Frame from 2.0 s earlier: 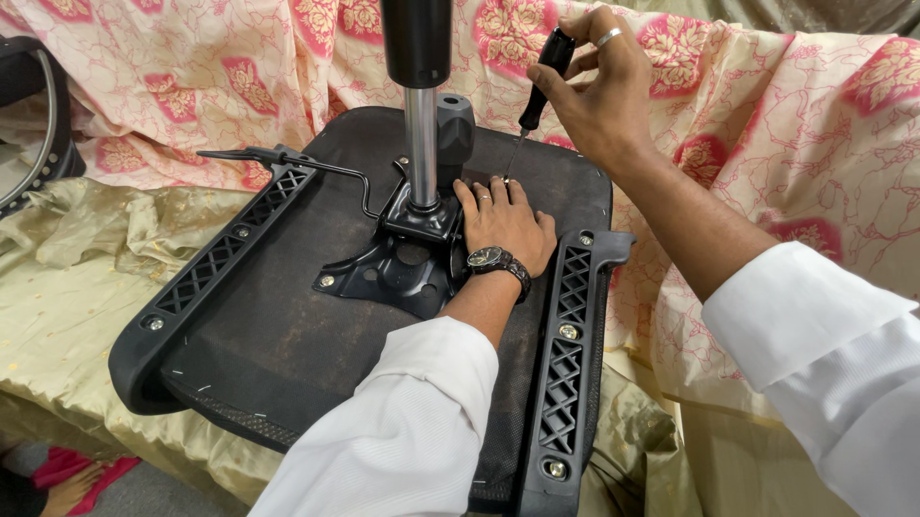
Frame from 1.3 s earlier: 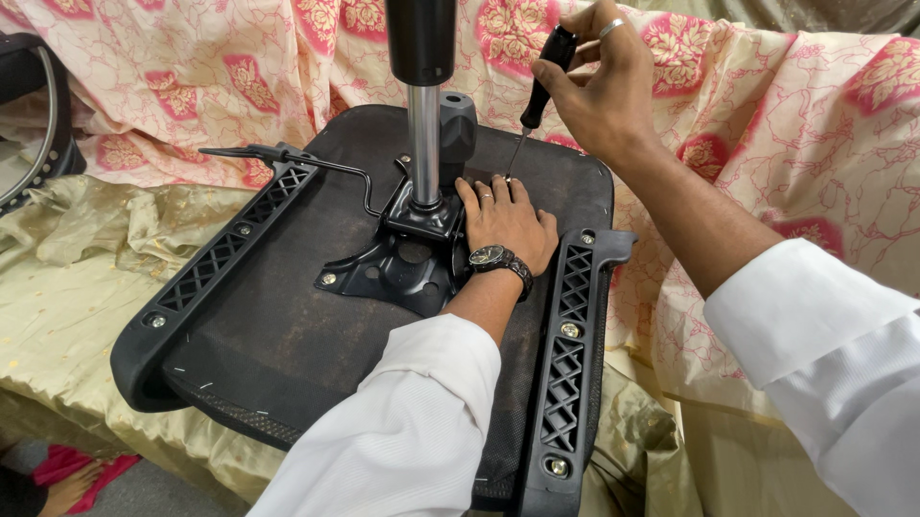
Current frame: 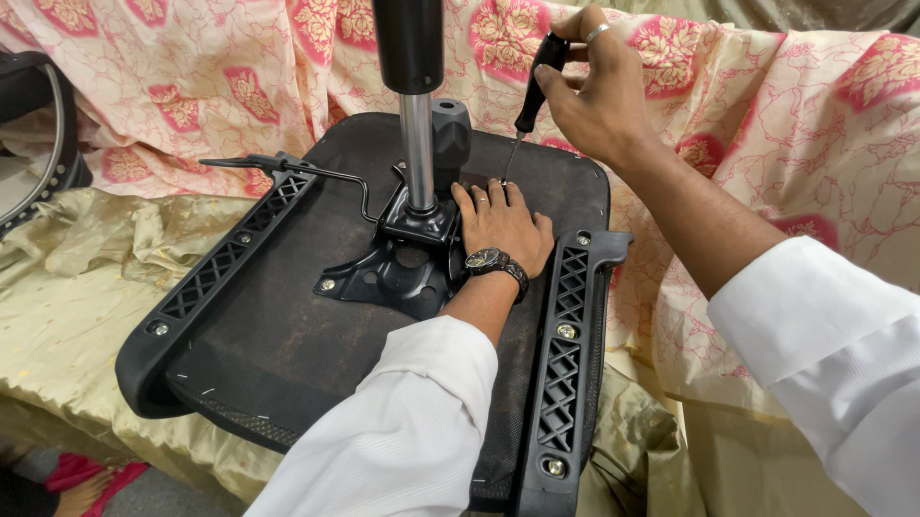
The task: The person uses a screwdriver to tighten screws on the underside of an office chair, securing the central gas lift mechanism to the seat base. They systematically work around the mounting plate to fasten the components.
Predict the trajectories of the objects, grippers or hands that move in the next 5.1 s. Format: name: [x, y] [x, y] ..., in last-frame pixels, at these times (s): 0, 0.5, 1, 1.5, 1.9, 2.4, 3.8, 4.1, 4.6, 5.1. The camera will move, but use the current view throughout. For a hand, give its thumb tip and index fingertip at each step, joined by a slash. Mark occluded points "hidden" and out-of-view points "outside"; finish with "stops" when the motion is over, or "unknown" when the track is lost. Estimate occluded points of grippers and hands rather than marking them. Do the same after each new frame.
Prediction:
black-handled screwdriver: [533, 101] [531, 106] [525, 103] [511, 102] [514, 100] [513, 103] stops
right hand: [544, 68]/[560, 42] [529, 76]/[559, 45] [531, 74]/[555, 40] [518, 72]/[530, 38] [525, 71]/[537, 34] [512, 69]/[534, 37] [517, 71]/[529, 29] [509, 71]/[532, 30] [513, 71]/[531, 31] [506, 100]/[519, 24]

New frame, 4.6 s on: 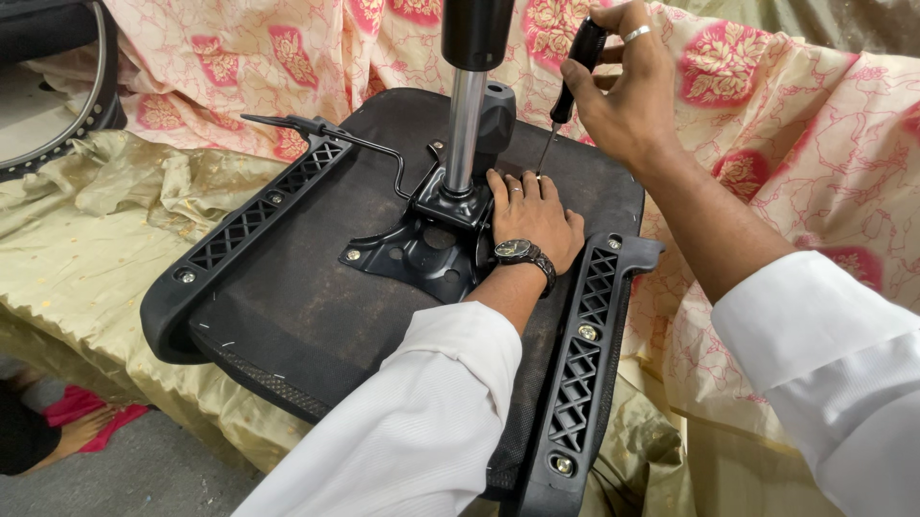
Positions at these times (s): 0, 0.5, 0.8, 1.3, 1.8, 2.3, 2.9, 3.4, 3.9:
black-handled screwdriver: [566, 92] [561, 93] [564, 92] [559, 93] [561, 94] [563, 94] [568, 95] [577, 90] [589, 92]
right hand: [571, 62]/[597, 22] [560, 91]/[587, 13] [570, 81]/[591, 11] [555, 73]/[579, 17] [563, 65]/[585, 21] [564, 62]/[590, 21] [580, 63]/[598, 26] [582, 62]/[614, 25] [605, 74]/[630, 35]

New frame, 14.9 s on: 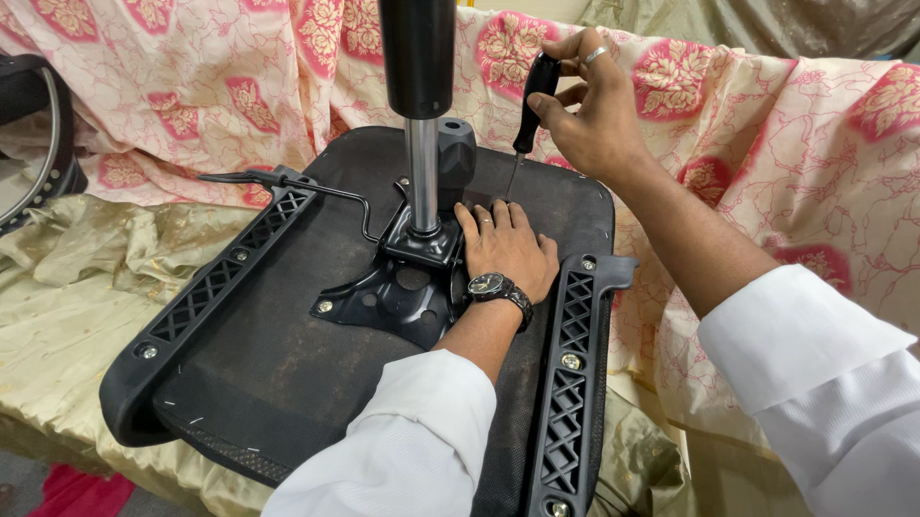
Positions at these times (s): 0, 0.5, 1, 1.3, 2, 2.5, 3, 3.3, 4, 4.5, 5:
black-handled screwdriver: [528, 125] [538, 127] [526, 128] [525, 127] [529, 124] [642, 96] [641, 243] [596, 321] [573, 325] [345, 394] [110, 466]
left hand: [538, 237]/[506, 202] [538, 238]/[506, 203] [537, 239]/[505, 204] [538, 239]/[506, 204] [539, 239]/[504, 206] [544, 244]/[527, 234] [544, 331]/[549, 334] [453, 348]/[459, 365] [515, 463]/[508, 445] [345, 458]/[362, 479] [106, 494]/[170, 509]
right hand: [533, 97]/[552, 59] [535, 97]/[571, 66] [530, 101]/[554, 66] [523, 101]/[550, 64] [526, 91]/[556, 57] [670, 50]/[715, 31] [623, 175]/[639, 170] [545, 264]/[561, 251] [533, 269]/[552, 260] [324, 305]/[346, 287] [39, 387]/[101, 317]

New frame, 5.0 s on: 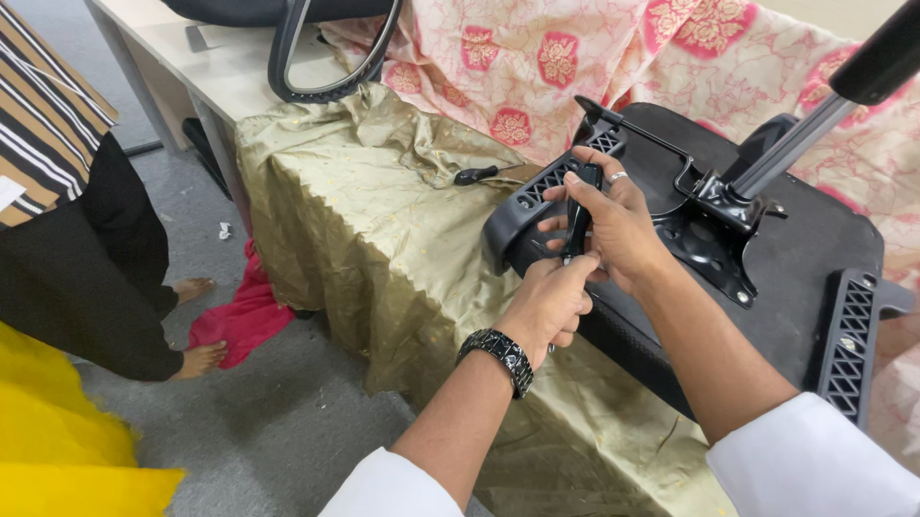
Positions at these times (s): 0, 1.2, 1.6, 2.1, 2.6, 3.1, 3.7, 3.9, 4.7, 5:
black-handled screwdriver: [574, 244] [575, 165] [542, 89] [514, 46] [531, 49] [530, 50] [556, 50] [551, 47] [544, 43] [544, 43]
left hand: [596, 253]/[607, 283] [584, 143]/[591, 167] [556, 84]/[550, 84] [531, 40]/[517, 26] [543, 59]/[534, 39] [542, 60]/[535, 38] [557, 69]/[559, 59] [558, 66]/[558, 58] [520, 140]/[529, 161] [521, 144]/[525, 164]
right hand: [569, 175]/[575, 150] [598, 103]/[594, 102] [573, 131]/[576, 133] [571, 129]/[577, 130] [561, 132]/[568, 135] [561, 137]/[568, 138] [585, 16]/outside [564, 19]/outside [554, 26]/outside [551, 21]/outside

